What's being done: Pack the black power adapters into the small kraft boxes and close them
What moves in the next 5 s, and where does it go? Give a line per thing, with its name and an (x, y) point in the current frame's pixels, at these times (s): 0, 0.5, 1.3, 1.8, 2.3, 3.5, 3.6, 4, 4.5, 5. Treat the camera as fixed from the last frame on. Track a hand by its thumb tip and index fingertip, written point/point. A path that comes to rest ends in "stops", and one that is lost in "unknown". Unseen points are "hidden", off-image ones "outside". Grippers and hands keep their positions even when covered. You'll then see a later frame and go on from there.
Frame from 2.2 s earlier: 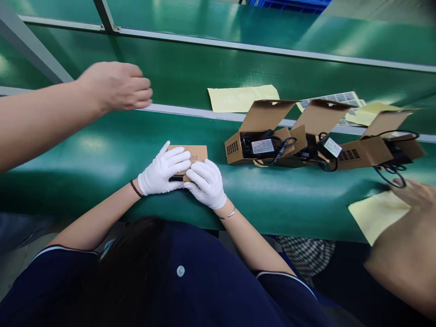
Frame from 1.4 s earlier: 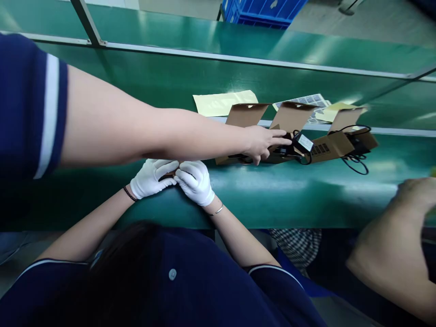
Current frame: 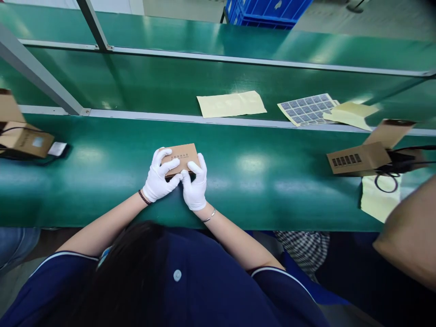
small kraft box: (180, 160) (180, 162) (182, 160) (122, 147) (62, 133) stops
small kraft box: (364, 158) (364, 158) (364, 158) (364, 158) (364, 158) (236, 139) (236, 140) (191, 157) (195, 160) (197, 164)
black power adapter with cable: (399, 162) (399, 162) (399, 162) (399, 162) (399, 162) (399, 162) (239, 140) (193, 170) (217, 186) (257, 161)
left hand: (180, 175)/(178, 163) (181, 175)/(177, 166) (191, 175)/(191, 151) unknown
right hand: (185, 174)/(189, 163) (184, 179)/(187, 167) (191, 180)/(195, 160) (178, 189)/(180, 176) (186, 179)/(189, 166) (277, 134)/(276, 130) (274, 133)/(270, 130) (205, 187)/(202, 166) (218, 191)/(226, 185) (298, 160)/(260, 158)

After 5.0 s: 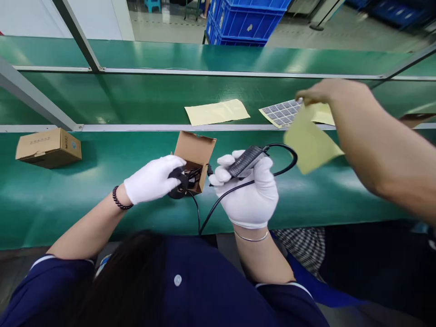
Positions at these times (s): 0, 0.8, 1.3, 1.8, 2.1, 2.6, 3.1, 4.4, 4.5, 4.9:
small kraft box: (189, 170) (193, 188) (194, 198) (201, 191) (199, 186) (200, 187) (202, 191) (204, 187) (204, 188) (206, 185)
black power adapter with cable: (245, 163) (209, 157) (207, 174) (193, 198) (183, 197) (182, 199) (191, 192) (192, 193) (191, 194) (204, 191)
right hand: (267, 156)/(237, 157) (214, 146)/(201, 147) (197, 174)/(200, 165) (203, 183)/(202, 185) (195, 188)/(194, 189) (189, 205)/(192, 191) (200, 187)/(199, 179) (202, 192)/(199, 189) (206, 190)/(204, 192) (212, 192)/(212, 186)

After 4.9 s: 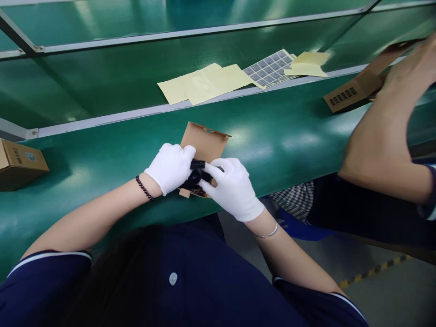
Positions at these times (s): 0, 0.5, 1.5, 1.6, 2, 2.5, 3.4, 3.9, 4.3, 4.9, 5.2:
left hand: (186, 163)/(185, 161) (196, 180)/(195, 160) (189, 192)/(197, 174) (191, 189)/(198, 172) (186, 190)/(185, 163) (182, 180)/(185, 164) (184, 185)/(190, 171) (191, 187)/(185, 171) (192, 188)/(187, 171) (191, 185)/(186, 172) (193, 187)/(189, 167)
right hand: (203, 175)/(202, 169) (207, 169)/(203, 162) (200, 172)/(197, 165) (214, 161)/(208, 152) (209, 159)/(203, 157) (194, 183)/(225, 157) (194, 188)/(197, 175) (189, 185)/(194, 176) (190, 187)/(196, 176) (191, 188)/(195, 176) (191, 187)/(193, 180)

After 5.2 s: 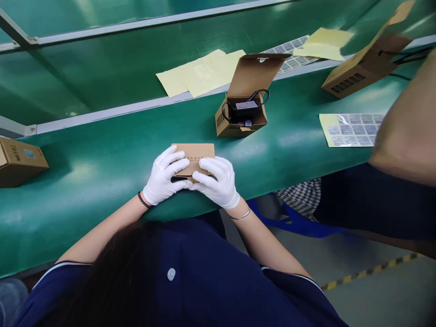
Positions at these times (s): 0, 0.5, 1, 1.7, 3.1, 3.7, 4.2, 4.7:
small kraft box: (193, 162) (193, 161) (192, 162) (162, 158) (31, 143) stops
black power adapter with cable: (245, 109) (245, 109) (245, 109) (245, 109) (154, 149) (171, 158) (158, 146) (140, 163)
left hand: (191, 185)/(187, 163) (193, 186)/(189, 162) (192, 183)/(187, 166) (188, 170)/(186, 151) (130, 153)/(145, 145) (158, 164)/(154, 166) unknown
right hand: (189, 184)/(192, 177) (192, 180)/(191, 179) (195, 177)/(191, 177) (196, 158)/(191, 138) (172, 145)/(155, 138) (178, 158)/(182, 138) (170, 154)/(155, 150) (153, 152)/(156, 149)

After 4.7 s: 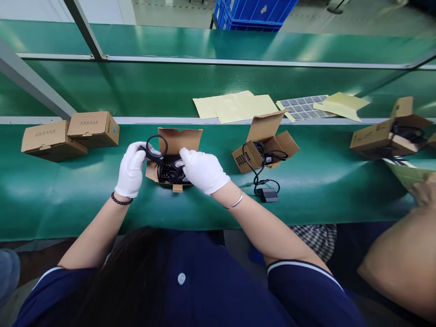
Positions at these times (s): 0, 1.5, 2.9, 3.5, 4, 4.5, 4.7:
small kraft box: (175, 167) (175, 167) (184, 163) (188, 167) stops
black power adapter with cable: (173, 166) (174, 168) (190, 167) hidden hidden hidden hidden
left hand: (144, 151)/(149, 148) (152, 152)/(157, 150) (187, 185)/(192, 170) (176, 182)/(170, 165) (177, 187)/(179, 175) (181, 189)/(180, 173) (181, 187)/(179, 171)
right hand: (184, 160)/(184, 158) (185, 163)/(182, 165) (205, 152)/(196, 147) (201, 177)/(193, 160) (188, 193)/(187, 179) (187, 187)/(184, 183) (187, 181)/(183, 175)

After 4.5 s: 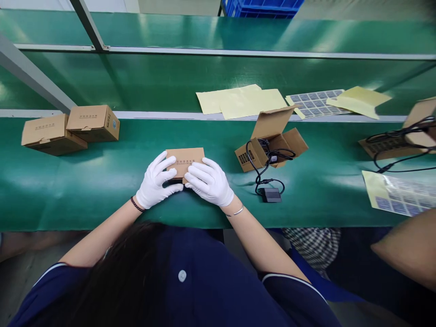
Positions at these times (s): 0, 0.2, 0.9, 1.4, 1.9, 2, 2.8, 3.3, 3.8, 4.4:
small kraft box: (185, 165) (185, 164) (112, 125) (86, 130) stops
small kraft box: (268, 150) (268, 150) (268, 150) (189, 162) (180, 164) (180, 165) (175, 161) (171, 161) stops
black power adapter with cable: (271, 195) (271, 195) (271, 195) (271, 195) (193, 190) (193, 191) (230, 187) (203, 148) (179, 149) (145, 163)
left hand: (181, 186)/(179, 170) (180, 185)/(178, 169) (149, 124)/(142, 127) (157, 148)/(161, 137) (167, 148)/(171, 140) (167, 149)/(170, 148) (176, 159)/(175, 159) (171, 165)/(168, 158) (157, 155)/(147, 133) (164, 170)/(139, 136)
right hand: (187, 184)/(184, 180) (187, 178)/(183, 172) (308, 137)/(307, 134) (229, 161)/(224, 156) (188, 220)/(183, 193) (189, 222)/(184, 193) (221, 212)/(205, 179) (197, 151)/(193, 135) (174, 154)/(170, 140) (172, 161)/(173, 163)

